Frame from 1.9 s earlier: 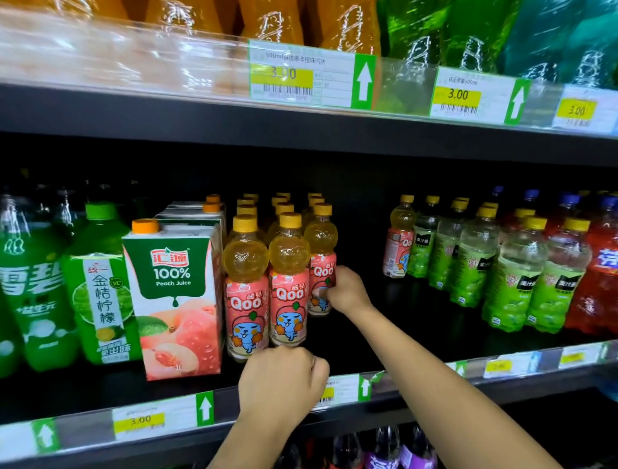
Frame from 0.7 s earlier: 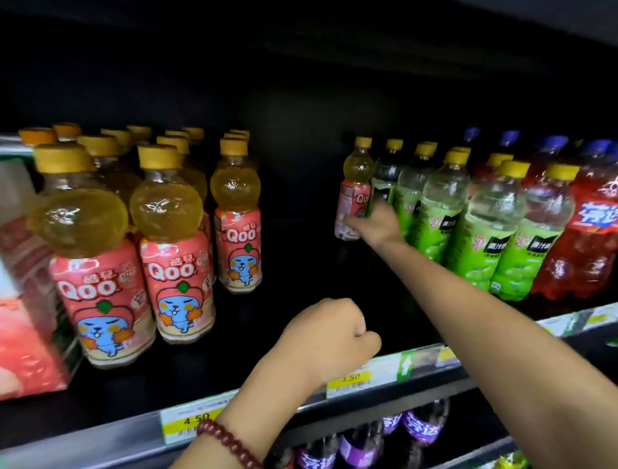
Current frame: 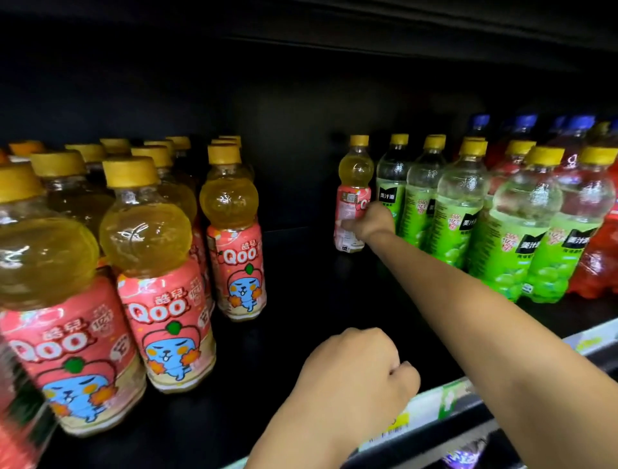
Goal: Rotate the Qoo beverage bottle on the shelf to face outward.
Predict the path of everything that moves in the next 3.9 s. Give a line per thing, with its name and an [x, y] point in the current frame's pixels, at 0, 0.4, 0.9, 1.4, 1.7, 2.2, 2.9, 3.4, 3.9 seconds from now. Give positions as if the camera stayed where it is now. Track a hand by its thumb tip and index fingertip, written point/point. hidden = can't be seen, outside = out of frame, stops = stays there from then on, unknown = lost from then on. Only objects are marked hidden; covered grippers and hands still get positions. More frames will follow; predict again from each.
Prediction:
pink-label Qoo bottle: [353, 194] [377, 236] [437, 409] hidden hidden hidden hidden [276, 299] [235, 287]
left hand: [409, 356]/[364, 375] [414, 345]/[373, 378] [599, 407]/[415, 299] unknown
right hand: [336, 226]/[352, 217] [358, 290]/[360, 261] [348, 456]/[406, 355] unknown

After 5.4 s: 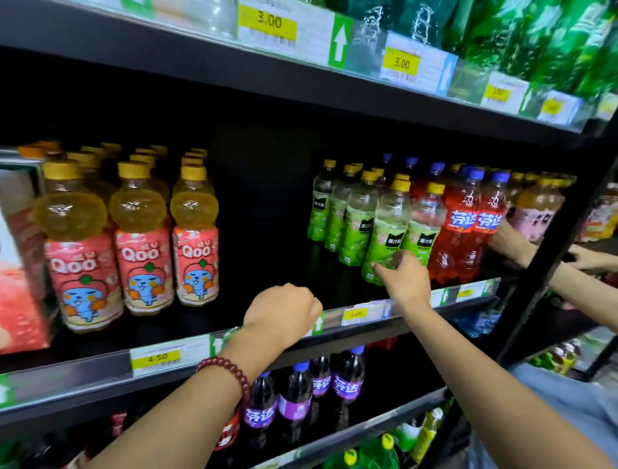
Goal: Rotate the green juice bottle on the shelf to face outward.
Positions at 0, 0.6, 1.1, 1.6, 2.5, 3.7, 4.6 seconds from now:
green juice bottle with yellow cap: [389, 232] [382, 234] [351, 231] [249, 307] [109, 355] [176, 320] [234, 234]
left hand: [316, 293]/[300, 303] [317, 290]/[299, 308] [308, 237]/[303, 230] [287, 223]/[274, 226] [240, 232]/[224, 216] [236, 230]/[242, 243] [223, 305]/[208, 317]
right hand: [374, 258]/[395, 256] [360, 250]/[389, 244] [324, 247]/[359, 218] [244, 341]/[259, 297] [155, 400]/[237, 308] [222, 371]/[230, 308] [242, 276]/[261, 243]

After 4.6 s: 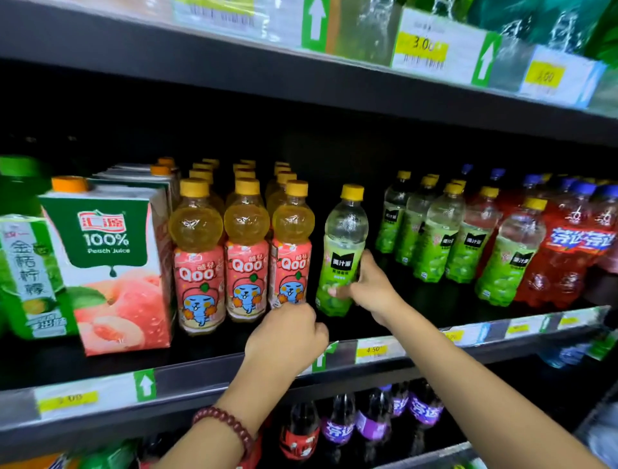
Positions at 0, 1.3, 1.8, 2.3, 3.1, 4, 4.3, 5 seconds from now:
green juice bottle with yellow cap: [342, 251] [350, 225] stops
green juice bottle with yellow cap: [439, 233] [439, 233] [439, 233] [431, 241] [426, 280] [398, 346] [388, 356] [380, 392]
left hand: [317, 319]/[303, 331] [366, 320]/[346, 335] [398, 313]/[380, 323] [396, 314]/[378, 323] [475, 261]/[409, 218] [430, 264]/[386, 229] [434, 264]/[375, 250] [431, 294]/[380, 261]
right hand: [327, 289]/[344, 257] [400, 278]/[413, 267] [425, 250]/[450, 245] [415, 264]/[445, 244] [384, 316]/[423, 278] [389, 443]/[353, 350] [353, 465]/[387, 351] outside/[348, 371]

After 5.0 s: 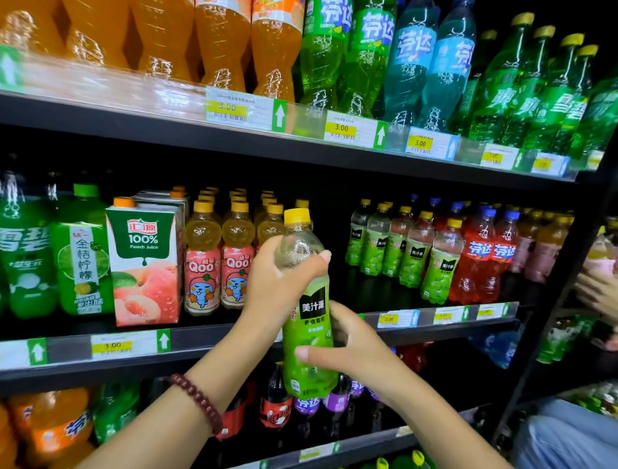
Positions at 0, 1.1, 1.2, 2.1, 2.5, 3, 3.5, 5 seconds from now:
green juice bottle with yellow cap: [305, 304] [301, 254] [298, 252] [295, 237] [291, 235] [304, 232] stops
green juice bottle with yellow cap: [376, 240] [376, 240] [376, 240] [376, 240] [376, 240] [376, 240] [376, 240] [377, 262]
left hand: [333, 256]/[314, 244] [294, 312]/[270, 321] [292, 312]/[269, 321] [288, 309]/[270, 316] [288, 310]/[270, 316] [332, 302]/[314, 310] [362, 298]/[351, 302] [366, 296]/[352, 306]
right hand: [293, 358]/[296, 309] [301, 296]/[306, 271] [297, 293]/[303, 271] [289, 269]/[300, 266] [287, 270]/[296, 267] [346, 285]/[355, 284] [369, 262]/[381, 251] [358, 286]/[372, 271]

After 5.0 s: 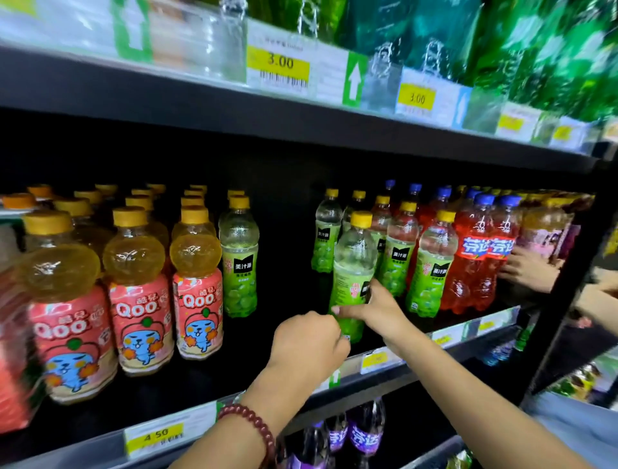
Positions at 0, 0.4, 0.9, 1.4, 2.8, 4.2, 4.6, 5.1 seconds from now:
green juice bottle with yellow cap: [353, 276] [370, 268] [286, 465] outside hidden [238, 298] [233, 287] [224, 271]
left hand: [342, 331]/[324, 347] [345, 295]/[319, 274] [325, 331]/[298, 285] [318, 373]/[265, 302] [236, 429]/[249, 340] [210, 367]/[184, 402] [212, 366]/[186, 399] [216, 360]/[184, 395]
right hand: [331, 312]/[348, 287] [328, 289]/[363, 275] [311, 463]/[285, 372] outside/[263, 428] outside [245, 341]/[268, 296] [239, 331]/[253, 298] [233, 316]/[245, 293]

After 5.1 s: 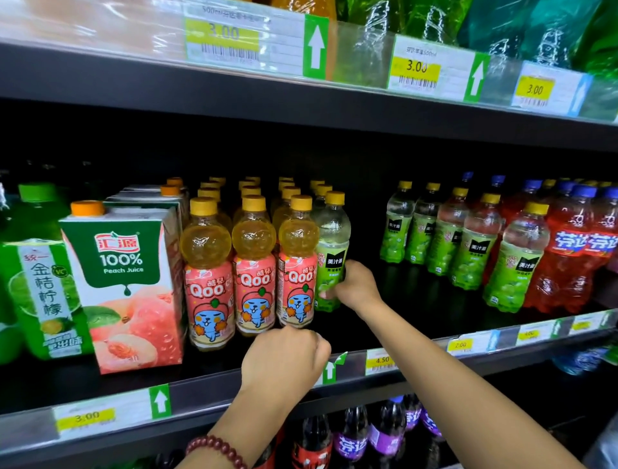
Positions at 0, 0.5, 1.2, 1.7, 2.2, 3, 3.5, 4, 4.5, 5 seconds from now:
green juice bottle with yellow cap: [330, 251] [326, 241] [341, 240] stops
green juice bottle with yellow cap: [398, 222] [398, 222] [398, 222] [398, 221] [388, 220] [427, 246] [426, 333] [421, 370] [352, 327] [355, 355]
left hand: [321, 327]/[300, 352] [306, 391]/[300, 365] [391, 311]/[372, 330] [401, 309]/[378, 321] [442, 336]/[388, 330] [415, 340]/[401, 342] [467, 317]/[413, 271] [444, 286]/[411, 278] [350, 233]/[334, 247] [378, 285]/[348, 258]
right hand: [320, 295]/[328, 276] [315, 284]/[320, 271] [386, 274]/[397, 263] [385, 239]/[403, 234] [373, 241]/[392, 235] [406, 276]/[422, 254] [393, 385]/[413, 334] outside/[393, 416] [430, 466]/[368, 392] outside/[356, 389]

